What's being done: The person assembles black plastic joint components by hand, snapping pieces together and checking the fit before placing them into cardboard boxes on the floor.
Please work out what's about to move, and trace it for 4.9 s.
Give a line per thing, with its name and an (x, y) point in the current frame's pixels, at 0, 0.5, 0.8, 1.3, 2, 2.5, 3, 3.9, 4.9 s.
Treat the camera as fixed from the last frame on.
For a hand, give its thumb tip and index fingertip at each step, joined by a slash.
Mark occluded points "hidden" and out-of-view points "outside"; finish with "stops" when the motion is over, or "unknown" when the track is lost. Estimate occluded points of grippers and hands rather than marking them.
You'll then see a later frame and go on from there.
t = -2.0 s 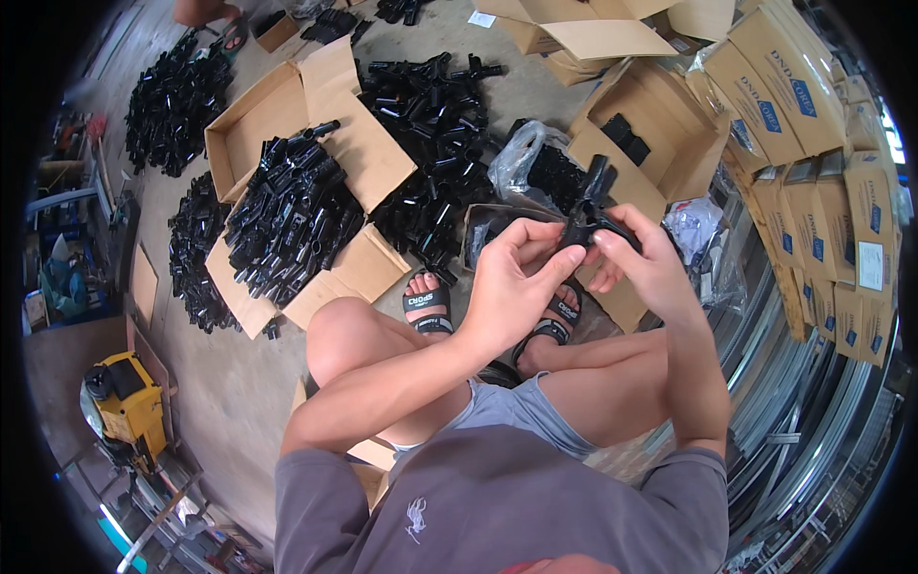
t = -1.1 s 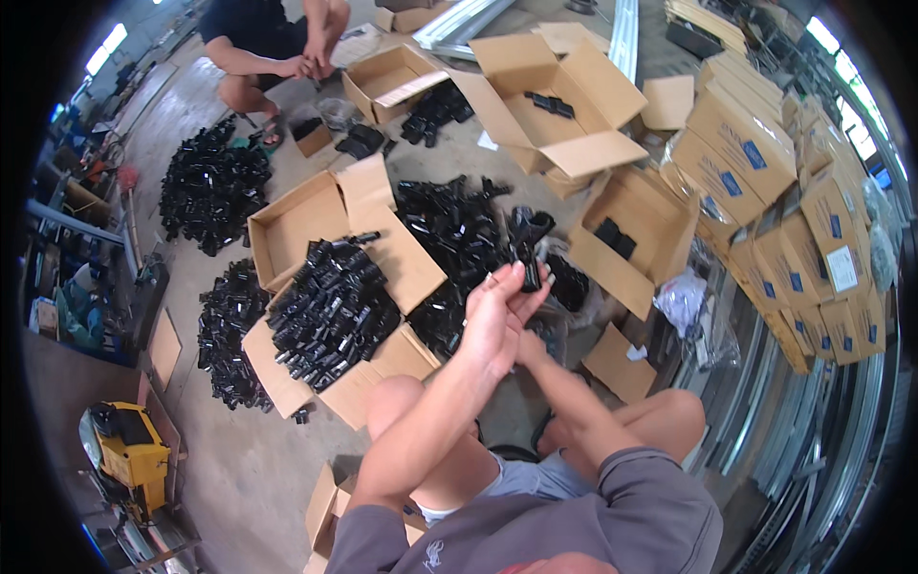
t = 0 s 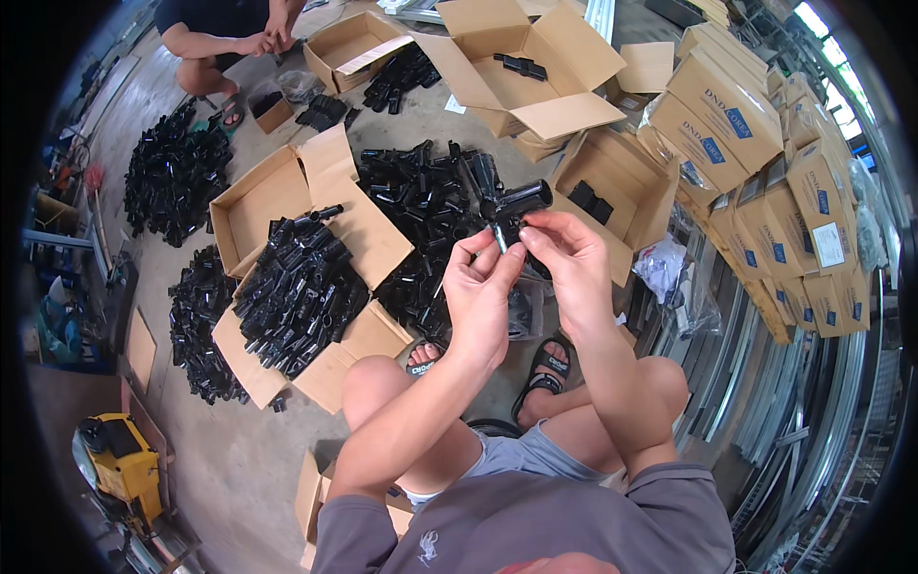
black three-way pipe joint: (501, 207) (519, 208) (520, 209) (537, 219) (555, 240) (560, 259) (555, 251) (538, 240) (540, 243)
small dark nut: hidden hidden hidden hidden hidden (586, 222) (612, 220) (571, 271) (550, 264)
left hand: (517, 246)/(498, 234) (535, 249)/(510, 233) (536, 249)/(509, 233) (550, 257)/(523, 238) (562, 279)/(539, 263) (567, 298)/(550, 280) (562, 295)/(552, 264) (552, 282)/(531, 243) (552, 281)/(528, 241)
right hand: (530, 232)/(529, 218) (543, 236)/(538, 223) (542, 238)/(540, 222) (554, 246)/(556, 229) (613, 217)/(615, 208) (584, 228)/(593, 213) (610, 227)/(611, 214) (571, 280)/(574, 267) (553, 275)/(556, 262)

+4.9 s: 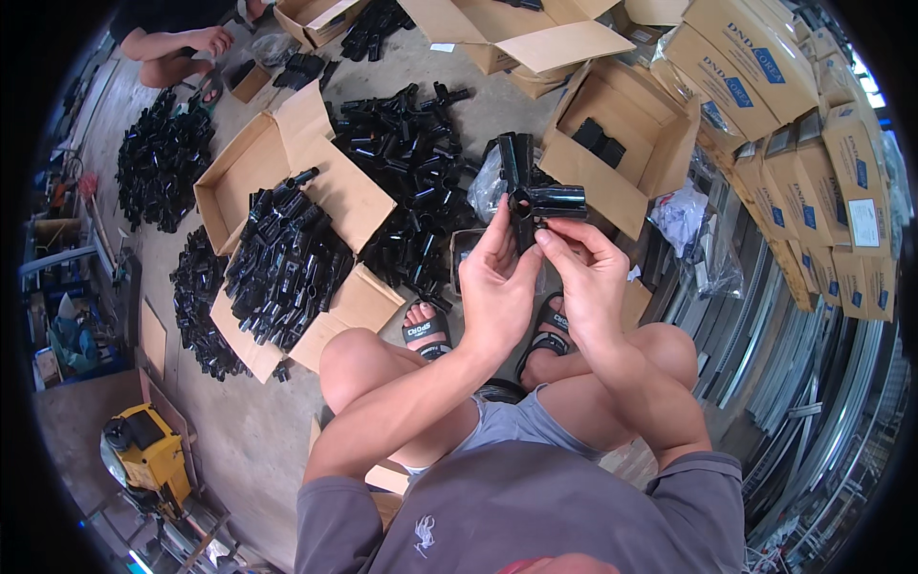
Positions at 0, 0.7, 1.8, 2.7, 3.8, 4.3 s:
black three-way pipe joint: (526, 198) (528, 199) (534, 202) (523, 190) (513, 153) (501, 122)
left hand: (542, 245)/(513, 195) (543, 246)/(511, 195) (544, 248)/(514, 197) (539, 239)/(505, 191) (531, 194)/(493, 162) (515, 163)/(480, 143)
right hand: (543, 237)/(548, 221) (543, 233)/(545, 223) (546, 230)/(545, 226) (544, 224)/(547, 216) (547, 173)/(538, 162) (534, 141)/(530, 139)

